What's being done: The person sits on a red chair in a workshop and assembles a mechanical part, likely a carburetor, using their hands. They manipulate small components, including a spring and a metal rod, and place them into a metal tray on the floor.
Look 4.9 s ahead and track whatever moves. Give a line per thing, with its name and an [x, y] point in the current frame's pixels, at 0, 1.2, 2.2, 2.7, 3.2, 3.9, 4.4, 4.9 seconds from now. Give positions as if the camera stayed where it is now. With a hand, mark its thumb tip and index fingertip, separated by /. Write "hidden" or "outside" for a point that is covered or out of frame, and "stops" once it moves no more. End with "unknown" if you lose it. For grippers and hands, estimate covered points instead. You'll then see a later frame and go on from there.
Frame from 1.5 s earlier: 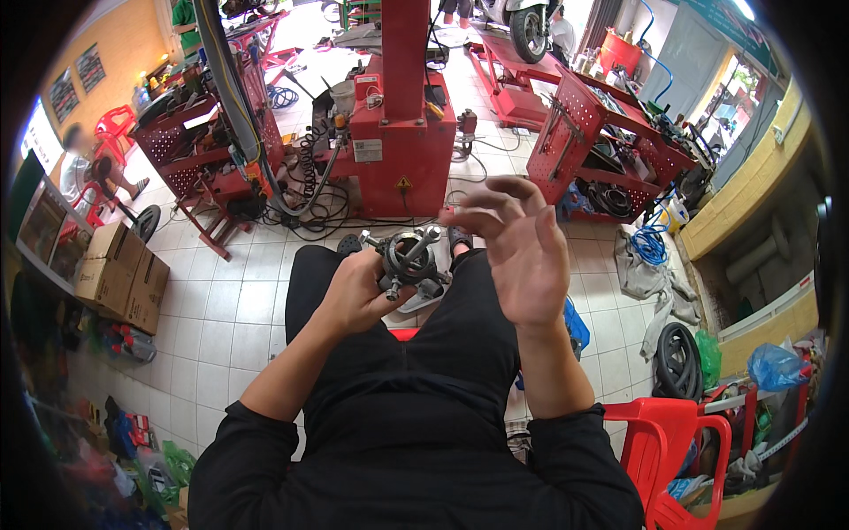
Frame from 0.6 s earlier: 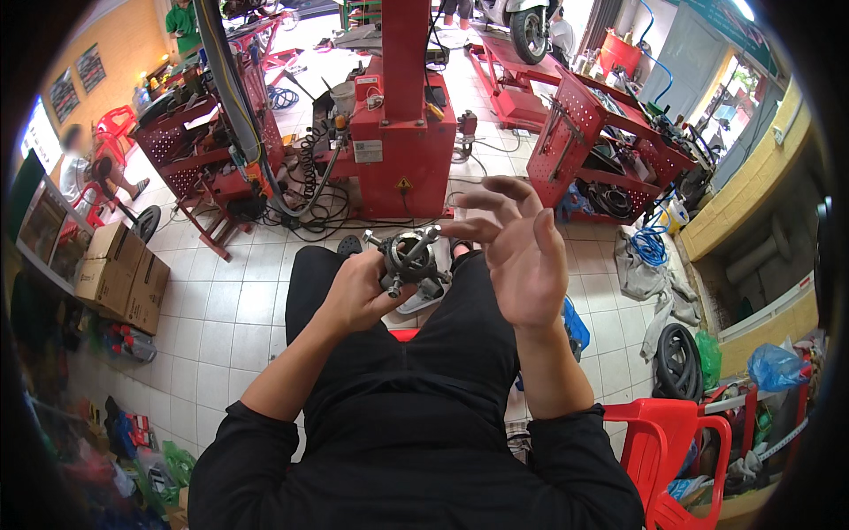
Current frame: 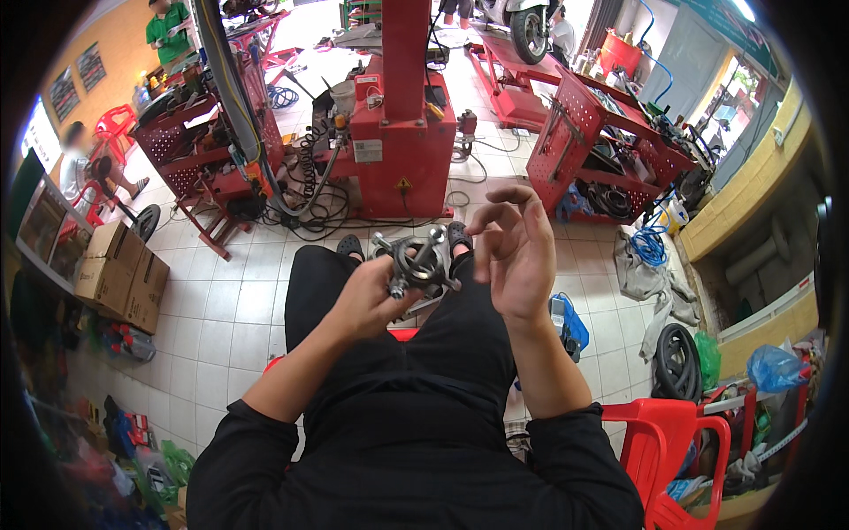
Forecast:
dark metal ring assembly with bolts and rod: [418, 262] [401, 249] [405, 244] [411, 243] [399, 234] stops
left hand: [422, 297]/[422, 272] [408, 277]/[404, 265] [409, 272]/[401, 264] [414, 276]/[411, 258] [408, 262]/[403, 256] stops
right hand: [536, 204]/[494, 195] [517, 203]/[467, 184] [524, 204]/[476, 198] [520, 208]/[476, 199] [516, 209]/[473, 199] [502, 213]/[463, 203] [494, 211]/[460, 203] [472, 217]/[444, 200]

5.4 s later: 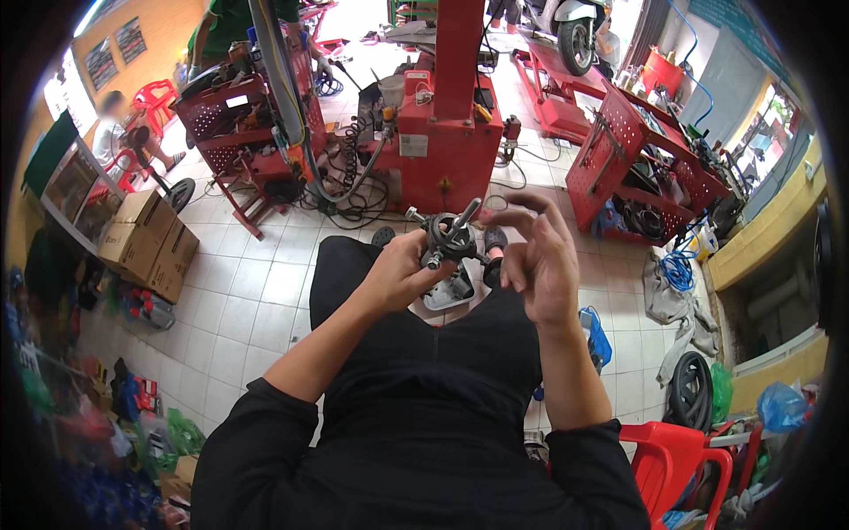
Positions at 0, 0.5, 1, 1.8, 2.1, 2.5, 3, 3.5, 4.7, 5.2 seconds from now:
dark metal ring assembly with bolts and rod: [448, 236] [449, 233] [447, 237] [450, 244] [447, 242] [451, 257] [456, 261] [464, 255] [438, 226] [449, 234]
left hand: [452, 266]/[447, 254] [452, 263]/[451, 247] [449, 266]/[449, 248] [455, 279]/[448, 253] [452, 277]/[449, 247] [456, 292]/[453, 235] [459, 296]/[457, 241] [461, 284]/[457, 236] [451, 258]/[447, 231] [457, 272]/[449, 239]
right hand: [538, 217]/[509, 197] [531, 222]/[500, 186] [530, 208]/[498, 202] [479, 252]/[476, 236] [490, 261]/[487, 235] [469, 275]/[486, 263] [472, 277]/[484, 265] [478, 278]/[487, 253] [484, 247]/[486, 235] [491, 252]/[497, 235]

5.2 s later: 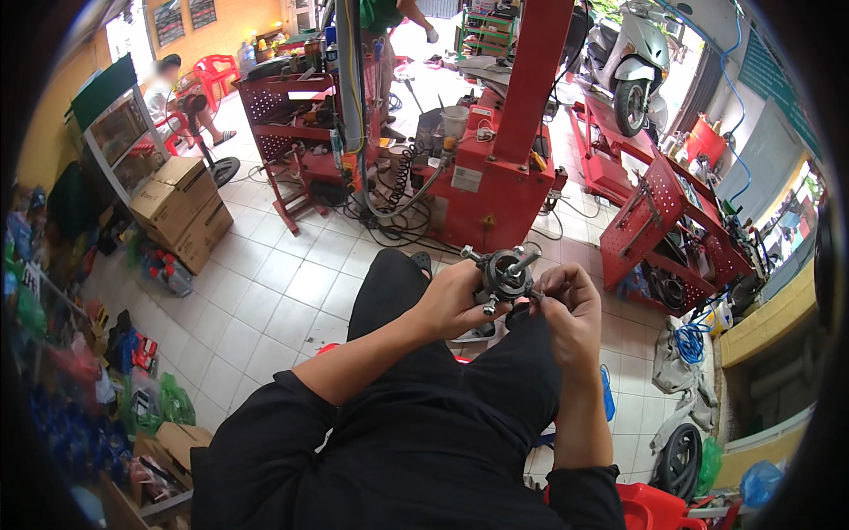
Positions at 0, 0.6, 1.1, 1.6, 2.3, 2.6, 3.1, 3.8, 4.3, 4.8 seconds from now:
dark metal ring assembly with bolts and rod: [507, 276] [505, 276] [503, 278] [495, 264] [495, 264] [495, 264] [494, 264] [508, 292] stops
left hand: [506, 312]/[502, 280] [507, 310]/[505, 282] [504, 313]/[505, 274] [501, 299]/[496, 274] [496, 291]/[496, 275] [497, 291]/[497, 276] [500, 296]/[497, 271] [505, 329]/[513, 286] stops
right hand: [543, 299]/[551, 285] [540, 312]/[547, 296] [544, 295]/[548, 285] [544, 289]/[554, 281] [532, 294]/[544, 287] [531, 295]/[543, 289] [534, 294]/[547, 285] [536, 302]/[530, 287] [537, 307]/[540, 288] [526, 315]/[533, 292]

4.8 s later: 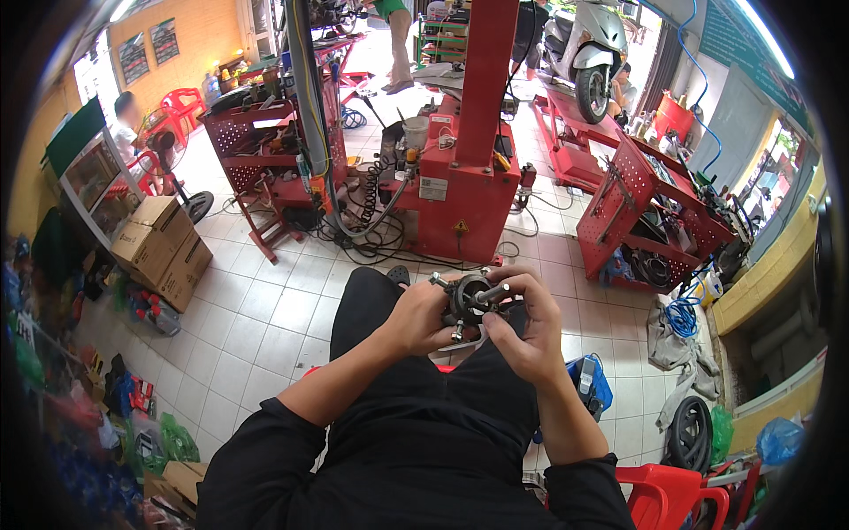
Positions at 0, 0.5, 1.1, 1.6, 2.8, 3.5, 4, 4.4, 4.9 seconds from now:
right hand: [490, 319]/[493, 296] [476, 324]/[485, 289] [477, 324]/[483, 290] [478, 328]/[481, 286] [477, 334]/[476, 288] [477, 334]/[482, 297] [477, 334]/[486, 304] [477, 335]/[486, 306] [477, 334]/[475, 289]

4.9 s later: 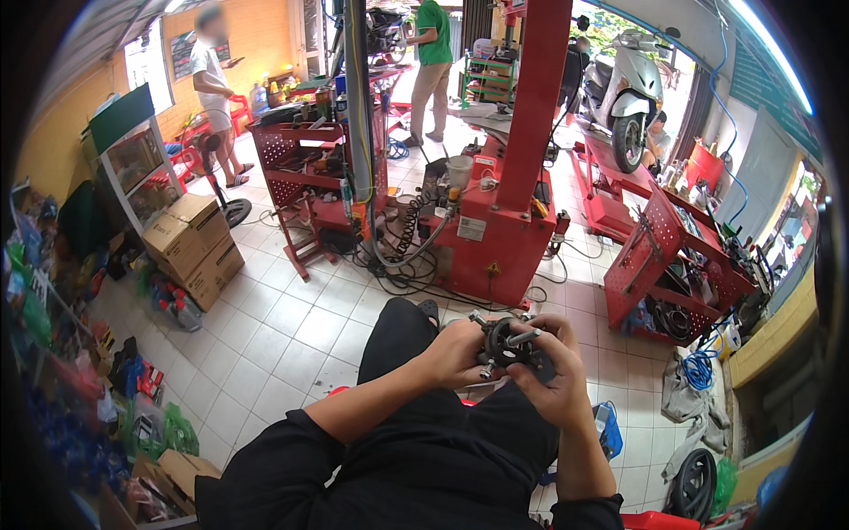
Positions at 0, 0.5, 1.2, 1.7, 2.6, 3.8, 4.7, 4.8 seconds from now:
right hand: [511, 370]/[515, 329] [512, 368]/[518, 335] [510, 372]/[517, 332] [509, 370]/[522, 328] [506, 376]/[521, 332] [506, 377]/[518, 343] [529, 368]/[539, 355] [529, 366]/[538, 352]

